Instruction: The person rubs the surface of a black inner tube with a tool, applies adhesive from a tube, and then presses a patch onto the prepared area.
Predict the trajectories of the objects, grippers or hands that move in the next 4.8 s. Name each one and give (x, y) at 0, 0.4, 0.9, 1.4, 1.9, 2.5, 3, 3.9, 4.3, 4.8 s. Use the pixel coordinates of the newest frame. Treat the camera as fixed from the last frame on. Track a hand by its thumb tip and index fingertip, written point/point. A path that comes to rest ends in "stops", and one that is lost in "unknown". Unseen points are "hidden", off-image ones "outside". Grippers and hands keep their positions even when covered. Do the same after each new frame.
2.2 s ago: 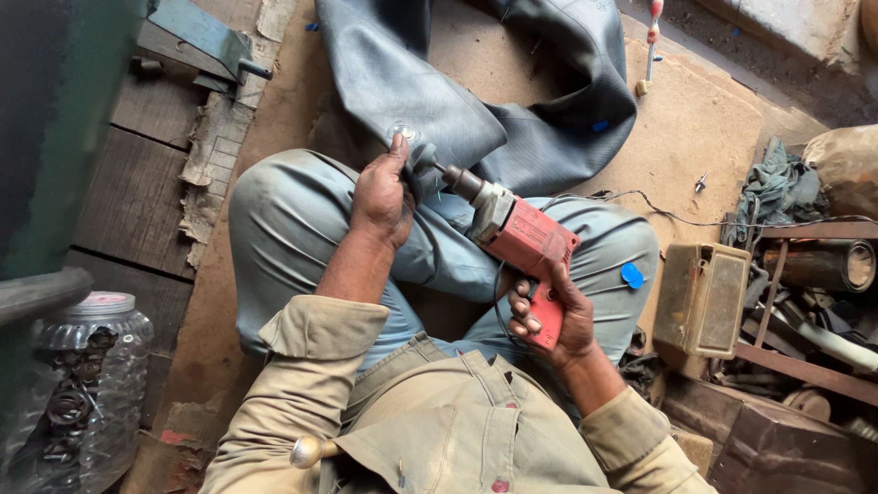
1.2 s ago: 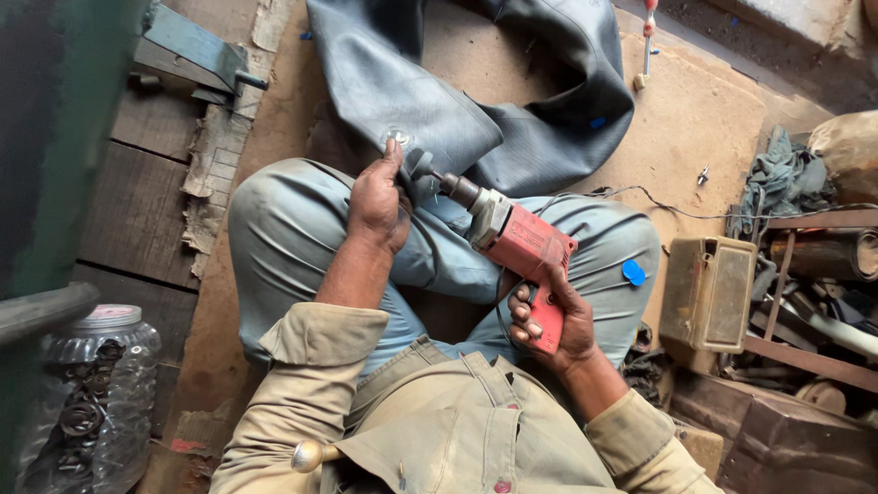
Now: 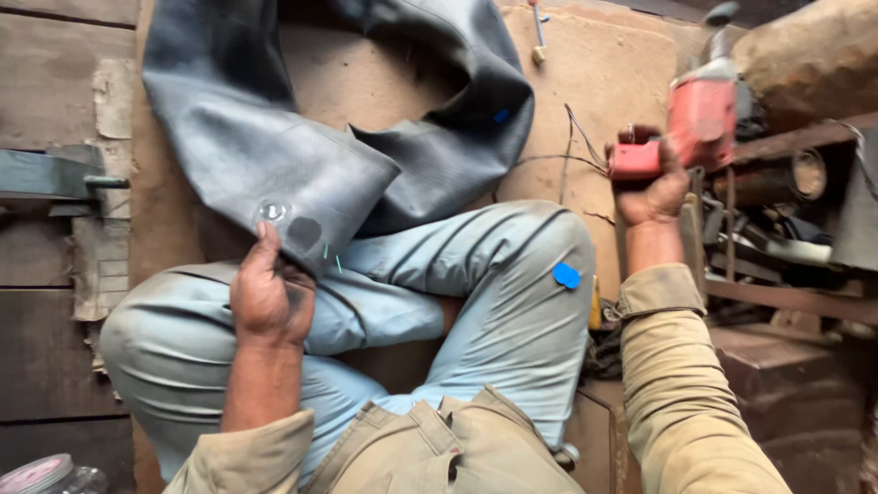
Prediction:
black rubber inner tube: (295, 158) (302, 144) (310, 173) stops
red electric drill with buffing wheel: (701, 117) (607, 124) (604, 153) stops
tan box with hinged lid: (657, 244) (657, 244) (657, 244) (657, 244) (657, 244) (657, 244) (626, 265) (700, 266) (682, 260) (684, 322)
left hand: (263, 222)/(286, 206) (261, 216)/(285, 207) (111, 204)/(211, 146) (112, 195)/(224, 111) (325, 104)/(352, 97) (138, 120)/(160, 104) (241, 206)/(245, 186) (189, 281)/(205, 241) (260, 155)/(316, 125) (59, 41)/(146, 78)
right hand: (669, 144)/(652, 133) (608, 143)/(584, 150) (599, 174)/(594, 189) (630, 198)/(629, 201) (605, 236)/(628, 177) (633, 179)/(641, 162) (631, 257)/(638, 245) (708, 278)/(731, 265) (690, 237)/(685, 233) (338, 450)/(323, 437)

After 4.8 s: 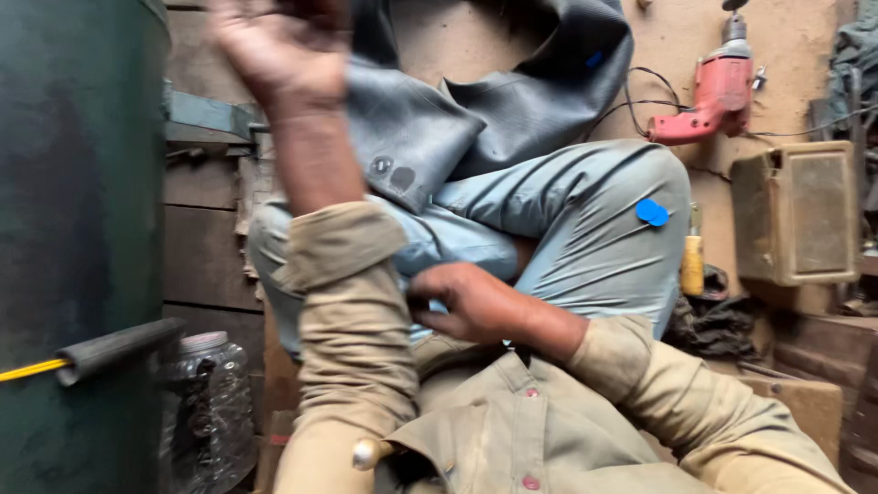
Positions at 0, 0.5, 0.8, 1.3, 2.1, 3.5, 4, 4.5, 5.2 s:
tan box with hinged lid: (798, 214) (832, 176) (814, 178) (821, 191) (804, 196) stops
red and silver adhesive tube: hidden hidden hidden (794, 187) (651, 115) (416, 138) (424, 138) (436, 123) (407, 124)
small black adhesive cap: hidden hidden hidden hidden hidden hidden (364, 152) (298, 114) (306, 113)
left hand: outside (237, 114)/(259, 117) (269, 110)/(282, 107) (295, 115)/(303, 117) (432, 158)/(428, 131) (335, 140)/(336, 151) (350, 131)/(365, 164) (272, 105)/(305, 118) (278, 101)/(317, 114)
right hand: (405, 321)/(393, 307) (806, 197)/(814, 194) (738, 211)/(767, 196) (777, 205)/(805, 198) (627, 131)/(616, 127) (481, 122)/(461, 131) (480, 124)/(462, 133) (473, 96)/(464, 105) (414, 100)/(419, 102)

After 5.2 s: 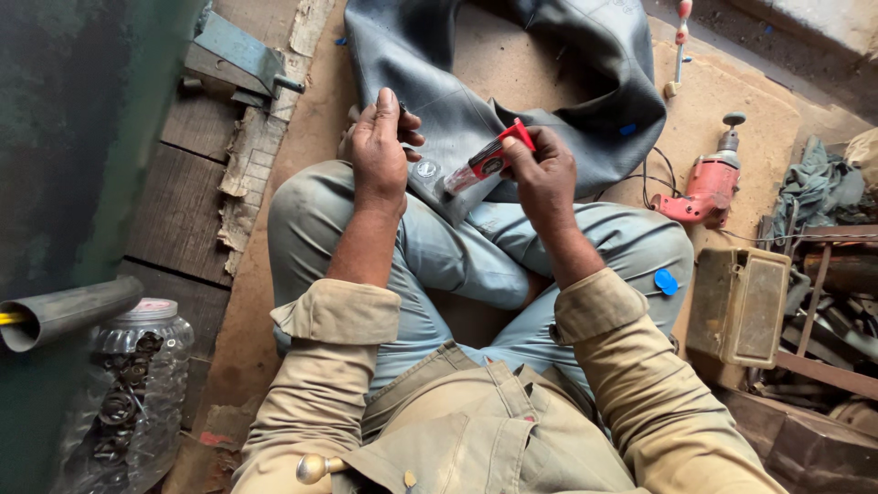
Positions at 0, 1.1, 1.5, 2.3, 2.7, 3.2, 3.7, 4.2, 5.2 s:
black rubber inner tube: (450, 113) (450, 113) (450, 113) (450, 113) (450, 113) (450, 113) (450, 113) (450, 113) (469, 105)
red and silver adhesive tube: (490, 156) (481, 153) (505, 139) (499, 153) (513, 163) (520, 171) (528, 170) (593, 161) (517, 153)
small black adhesive cap: (402, 113) (400, 108) (403, 111) (455, 148) (464, 153) (475, 161) (486, 168) (534, 185) (460, 160)
left hand: (382, 92)/(409, 118) (382, 90)/(410, 114) (384, 94)/(408, 117) (450, 127)/(454, 158) (470, 145)/(461, 149) (485, 145)/(467, 160) (484, 166)/(471, 174) (392, 99)/(382, 110) (437, 145)/(458, 153)
right hand: (508, 138)/(507, 141) (499, 134)/(500, 137) (544, 120)/(534, 125) (539, 152)/(520, 159) (548, 163)/(532, 165) (555, 168)/(539, 172) (561, 170)/(546, 172) (657, 149)/(632, 141) (493, 161)/(502, 143)

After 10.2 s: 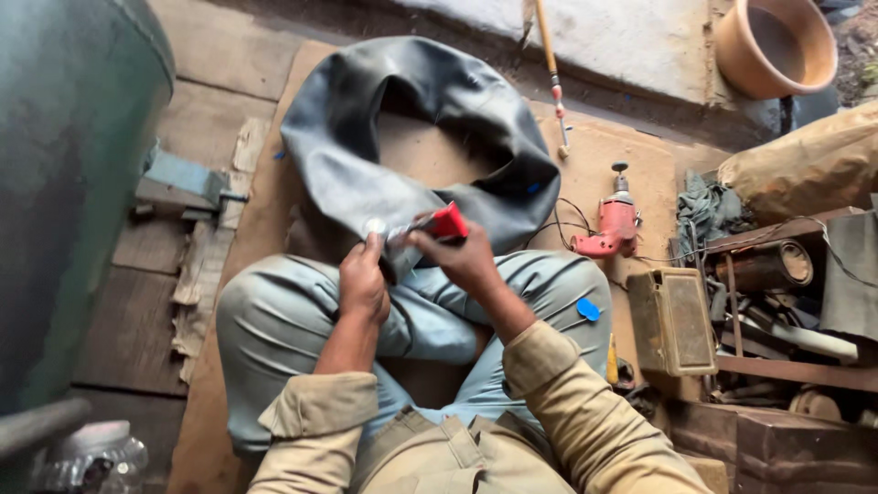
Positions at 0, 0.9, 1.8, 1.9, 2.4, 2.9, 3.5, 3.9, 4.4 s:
red and silver adhesive tube: (432, 225) (434, 231) (457, 215) (445, 227) (459, 222) (450, 223) (444, 208) (433, 220) (463, 226)
right hand: (418, 240)/(422, 225) (413, 242)/(418, 229) (434, 226)/(438, 220) (429, 234)/(436, 228) (435, 228)/(433, 228) (429, 226)/(428, 221) (420, 221)/(424, 222) (418, 227)/(423, 226) (459, 229)/(459, 229)

